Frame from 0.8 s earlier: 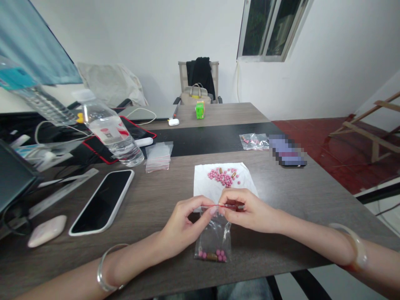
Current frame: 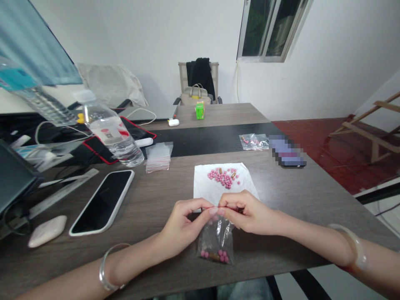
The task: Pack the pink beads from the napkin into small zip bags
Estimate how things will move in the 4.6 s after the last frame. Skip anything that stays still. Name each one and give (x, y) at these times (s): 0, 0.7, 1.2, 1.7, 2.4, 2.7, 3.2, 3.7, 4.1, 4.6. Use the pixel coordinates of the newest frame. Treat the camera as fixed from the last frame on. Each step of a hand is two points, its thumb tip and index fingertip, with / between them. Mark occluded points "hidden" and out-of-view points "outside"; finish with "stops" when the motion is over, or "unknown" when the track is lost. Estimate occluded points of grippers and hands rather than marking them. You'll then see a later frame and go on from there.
small clear zip bag: (216, 238) (216, 222) (217, 221) (218, 218) (240, 121) (240, 139) stops
small clear zip bag: hidden hidden hidden hidden hidden hidden hidden hidden (163, 156) (206, 195)
left hand: (217, 209)/(218, 220) (215, 204)/(214, 200) (214, 207)/(216, 209) (213, 206)/(215, 202) (232, 124)/(240, 120) (230, 142)/(242, 142) (226, 145)/(242, 138) (173, 151)/(164, 149) (159, 159)/(162, 161) (203, 185)/(208, 176)
right hand: (216, 214)/(226, 222) (214, 231)/(216, 230) (215, 231)/(217, 234) (216, 227)/(217, 230) (247, 122)/(245, 121) (249, 144)/(242, 146) (255, 151)/(243, 146) (243, 159)/(233, 156) (228, 177)/(218, 178) (215, 193)/(208, 199)

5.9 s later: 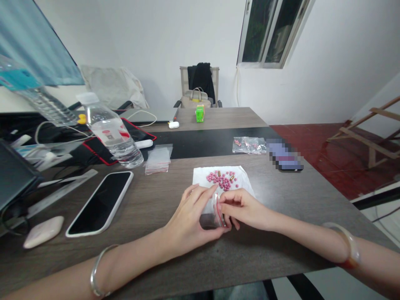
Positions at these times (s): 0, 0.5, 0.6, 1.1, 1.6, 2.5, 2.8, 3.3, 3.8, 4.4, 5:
small clear zip bag: (210, 212) (212, 208) (212, 208) (211, 209) (209, 208) (205, 200) (205, 200) (207, 203) (208, 202) (203, 200) (207, 203)
left hand: (222, 226)/(220, 188) (225, 226)/(219, 190) (225, 228)/(220, 193) (224, 226)/(221, 193) (223, 222)/(219, 192) (219, 211)/(212, 190) (219, 211)/(211, 189) (225, 223)/(216, 191) (224, 217)/(216, 191) (213, 208)/(209, 185) (225, 222)/(216, 189)
right hand: (214, 208)/(220, 219) (215, 211)/(219, 215) (215, 215)/(218, 216) (215, 207)/(225, 208) (215, 215)/(211, 211) (226, 189)/(225, 190) (226, 193)/(226, 192) (225, 190)/(224, 191) (226, 198)/(222, 192) (227, 192)/(228, 190) (224, 206)/(219, 202)

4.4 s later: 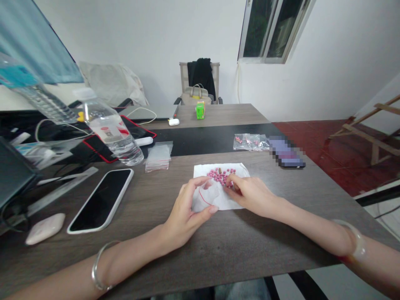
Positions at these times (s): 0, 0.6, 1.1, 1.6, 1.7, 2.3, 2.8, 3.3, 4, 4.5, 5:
small clear zip bag: (204, 197) (208, 200) (202, 196) (204, 198) (205, 198) (205, 199) (201, 186) (205, 199) (203, 197) (196, 202) (206, 202)
left hand: (213, 205)/(209, 182) (226, 219)/(217, 186) (216, 204)/(208, 179) (220, 209)/(214, 184) (221, 211)/(216, 185) (225, 214)/(217, 184) (201, 191)/(203, 172) (223, 216)/(214, 180) (217, 208)/(209, 178) (195, 184)/(200, 173) (226, 221)/(217, 183)
right hand: (227, 189)/(228, 187) (224, 203)/(220, 199) (225, 191)/(224, 186) (226, 190)/(224, 189) (225, 190)/(223, 189) (226, 196)/(218, 193) (226, 187)/(227, 184) (228, 189)/(226, 189) (234, 180)/(229, 181) (229, 184)/(229, 185) (228, 201)/(223, 200)

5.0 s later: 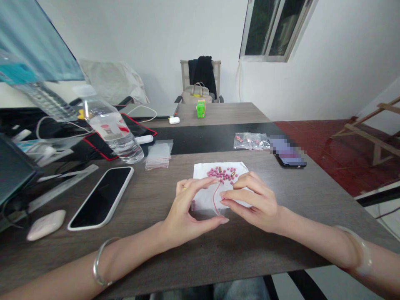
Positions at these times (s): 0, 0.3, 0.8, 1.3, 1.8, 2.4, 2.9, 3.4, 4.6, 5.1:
brown cylindrical bead: (233, 174) (233, 174) (233, 174) (233, 174) (233, 174) (229, 191) (221, 200) hidden (209, 215) (207, 217)
left hand: (225, 220)/(217, 182) (225, 219)/(216, 180) (223, 216)/(211, 177) (222, 213)/(208, 175) (222, 213)/(209, 176) (226, 221)/(214, 176) (225, 226)/(215, 178) (208, 199)/(214, 179) (207, 182)/(208, 193) (207, 185)/(213, 192)
right hand: (227, 199)/(222, 199) (229, 190)/(222, 187) (236, 172)/(230, 168) (233, 172)/(234, 172) (230, 174)/(233, 175) (226, 193)/(225, 192) (227, 204)/(219, 202) (224, 198)/(216, 178) (225, 186)/(227, 192) (225, 189)/(224, 196)

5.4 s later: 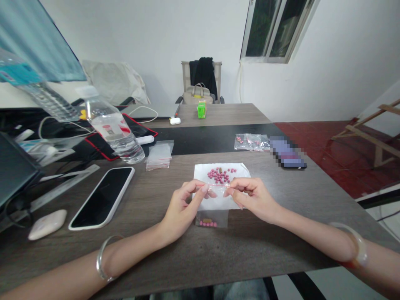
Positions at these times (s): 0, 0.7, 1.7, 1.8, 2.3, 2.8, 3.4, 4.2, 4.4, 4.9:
small clear zip bag: (212, 206) (212, 214) (212, 226) (212, 226) (212, 227) (215, 231) (214, 233) (237, 192) (233, 145) (239, 140)
brown cylindrical bead: (208, 221) (206, 228) (204, 237) (204, 238) (204, 239) (207, 243) (207, 245) hidden hidden hidden
left hand: (209, 187)/(214, 196) (211, 193)/(215, 201) (218, 202)/(220, 207) (218, 202)/(220, 207) (217, 201)/(219, 210) (218, 201)/(222, 212) (218, 202)/(221, 214) (228, 179)/(239, 178) (230, 137)/(235, 137) (231, 144)/(238, 145)
right hand: (228, 194)/(226, 201) (223, 199)/(223, 207) (221, 207)/(227, 216) (220, 207)/(229, 217) (219, 205)/(226, 217) (217, 207)/(230, 218) (217, 207)/(233, 218) (234, 176)/(239, 181) (240, 133)/(238, 138) (244, 144)/(240, 145)

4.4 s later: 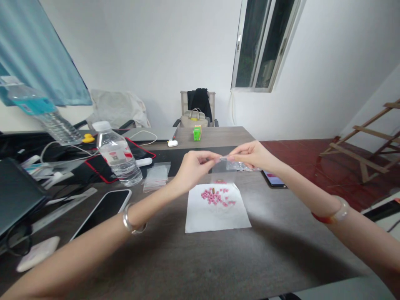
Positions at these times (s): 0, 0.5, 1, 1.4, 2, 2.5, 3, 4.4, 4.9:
small clear zip bag: (221, 170) (230, 162) (230, 164) stops
small clear zip bag: hidden hidden hidden hidden (165, 179) (208, 233) (206, 220) (201, 225) (199, 219)
left hand: (220, 162)/(224, 161) (224, 165)/(230, 166) (214, 175)/(226, 168) (170, 175)/(168, 170) (166, 183)/(161, 191) (207, 219)/(204, 234) (214, 235)/(208, 205) (203, 230)/(208, 206) (209, 225)/(204, 207)
right hand: (228, 159)/(228, 162) (236, 165)/(232, 166) (236, 173)/(230, 172) (238, 172)/(231, 169) (230, 189)/(220, 186) (210, 220)/(210, 221) (210, 223)/(209, 219) (208, 235)/(205, 221) (224, 201)/(227, 199)

